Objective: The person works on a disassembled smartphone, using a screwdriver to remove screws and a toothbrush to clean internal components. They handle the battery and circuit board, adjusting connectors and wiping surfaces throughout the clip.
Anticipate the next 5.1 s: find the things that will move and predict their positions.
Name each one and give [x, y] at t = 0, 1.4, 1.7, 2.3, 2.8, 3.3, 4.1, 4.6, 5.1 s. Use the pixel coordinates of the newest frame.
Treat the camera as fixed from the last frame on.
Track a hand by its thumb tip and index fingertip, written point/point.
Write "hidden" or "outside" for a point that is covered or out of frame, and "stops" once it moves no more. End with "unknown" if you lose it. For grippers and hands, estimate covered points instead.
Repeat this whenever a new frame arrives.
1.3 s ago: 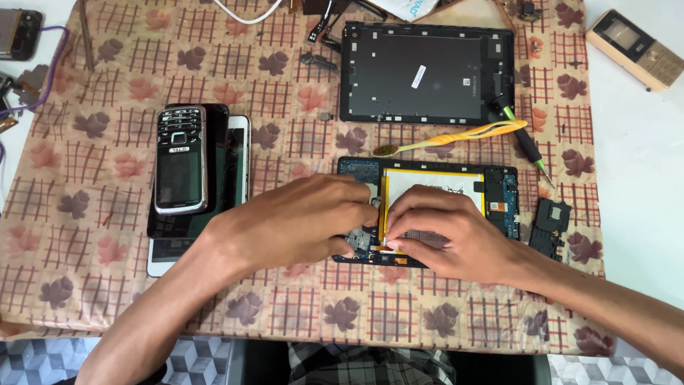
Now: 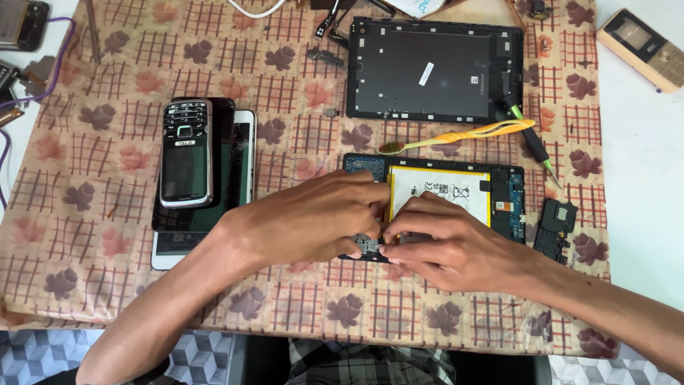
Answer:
small metal shield plate: [367, 242] [362, 235] [363, 238] [362, 240] [360, 236] [361, 240] [356, 230] [354, 211] [343, 208]
left hand: [350, 258]/[369, 244] [339, 247]/[351, 221] [336, 253]/[366, 216] [339, 248]/[369, 214] [319, 252]/[350, 204] [336, 248]/[364, 217] [305, 203]/[340, 186] [315, 198]/[343, 204] [277, 169]/[309, 181]
right hand: [391, 271]/[385, 259] [388, 272]/[385, 253] [393, 260]/[388, 254] [398, 253]/[388, 249] [386, 278]/[378, 247] [386, 265]/[386, 240] [395, 240]/[370, 230] [365, 239]/[358, 230] [389, 271]/[386, 245]

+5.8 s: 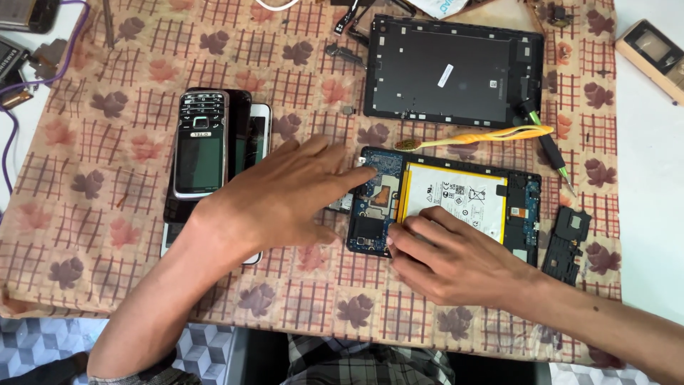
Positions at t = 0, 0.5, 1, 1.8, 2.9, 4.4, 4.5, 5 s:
left hand: [320, 245]/[364, 171] [360, 273]/[406, 160] [357, 268]/[411, 163] [360, 271]/[416, 161] [343, 259]/[396, 155] [392, 235]/[398, 213] [376, 221]/[399, 225] [377, 228]/[387, 242]
right hand: [400, 267]/[405, 254] [404, 272]/[409, 259] [404, 275]/[395, 251] [407, 267]/[406, 257] [402, 267]/[398, 248] [409, 255]/[408, 243] [417, 245]/[408, 244] [420, 245]/[409, 245]

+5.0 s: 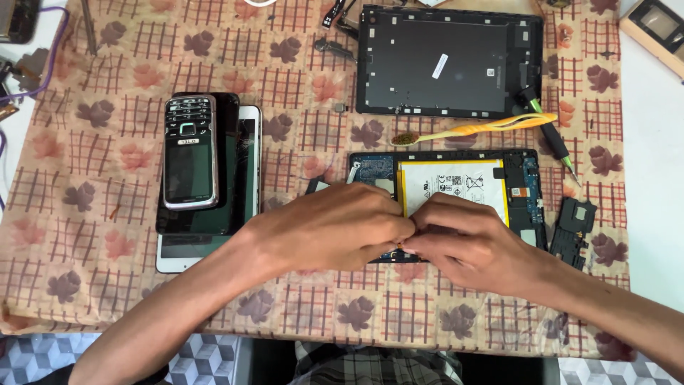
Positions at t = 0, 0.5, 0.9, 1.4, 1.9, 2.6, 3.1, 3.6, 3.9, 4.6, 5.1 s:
left hand: [375, 230]/[386, 244] [376, 238]/[381, 237] [387, 241]/[390, 218] [384, 224]/[399, 228] [390, 248]/[386, 233] [387, 239]/[389, 232] [386, 242]/[387, 232] [380, 223]/[396, 191] [376, 235]/[377, 193] [349, 265]/[392, 167] [345, 261]/[394, 171]
right hand: [420, 245]/[408, 246] [412, 251]/[406, 243] [413, 249]/[407, 240] [414, 245]/[409, 239] [410, 249]/[410, 244] [411, 247]/[410, 240] [413, 246]/[415, 242] [405, 242]/[401, 245] [412, 245]/[401, 246] [402, 274]/[406, 253] [397, 271]/[400, 254]

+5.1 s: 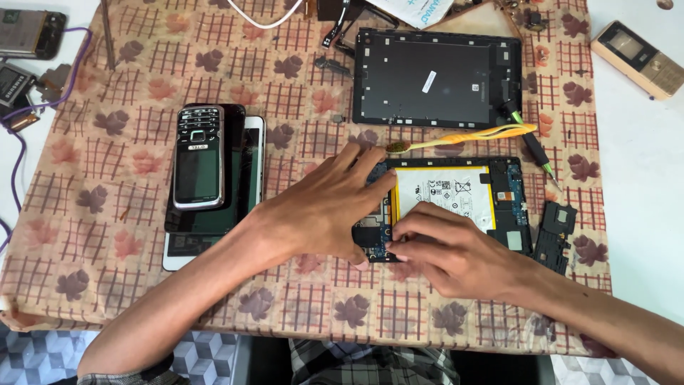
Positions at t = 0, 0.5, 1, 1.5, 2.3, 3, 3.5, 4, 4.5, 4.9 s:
right hand: [392, 273]/[395, 256] [397, 273]/[395, 255] [396, 284]/[405, 267] [395, 276]/[395, 258] [409, 248]/[396, 252] [418, 251]/[398, 255] [424, 246]/[396, 253] [411, 254]/[398, 252] [403, 273]/[398, 256] [421, 244]/[400, 253]

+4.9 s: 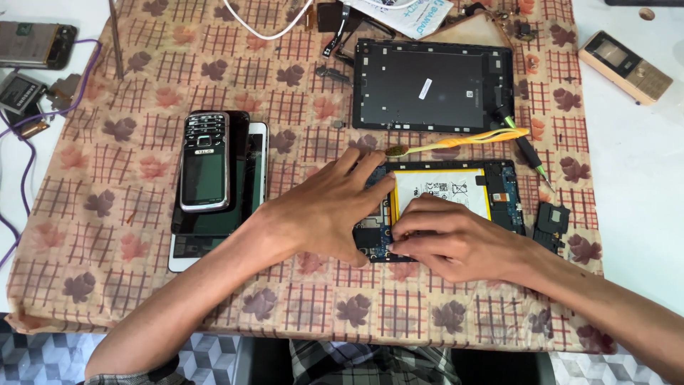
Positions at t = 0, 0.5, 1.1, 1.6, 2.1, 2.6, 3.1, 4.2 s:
right hand: [419, 244]/[398, 252] [412, 250]/[394, 250] [399, 271]/[394, 250] [388, 277]/[399, 257] [403, 263]/[394, 255] [392, 281]/[401, 262] [394, 274]/[400, 260] [395, 272]/[393, 252]

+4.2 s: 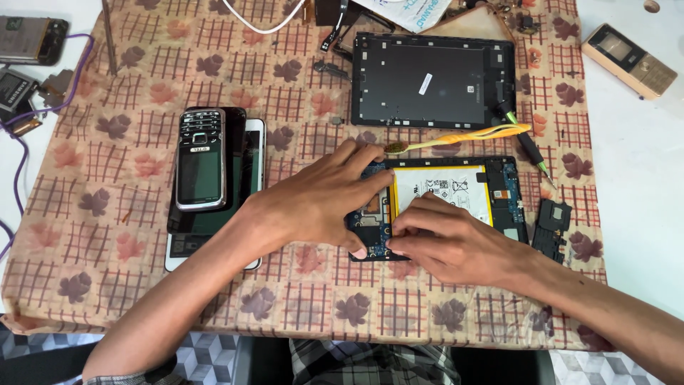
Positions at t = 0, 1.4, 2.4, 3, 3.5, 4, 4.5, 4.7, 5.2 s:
left hand: [352, 261]/[390, 171] [353, 258]/[386, 174] [347, 255]/[382, 175] [347, 256]/[382, 177] [370, 258]/[384, 178] [367, 257]/[385, 175] [365, 258]/[387, 175] [347, 247]/[386, 164] [323, 213]/[350, 167]
right hand: [395, 271]/[393, 250] [393, 272]/[401, 253] [393, 280]/[405, 261] [400, 267]/[403, 254] [404, 253]/[393, 246] [413, 262]/[409, 255] [395, 278]/[397, 256] stops

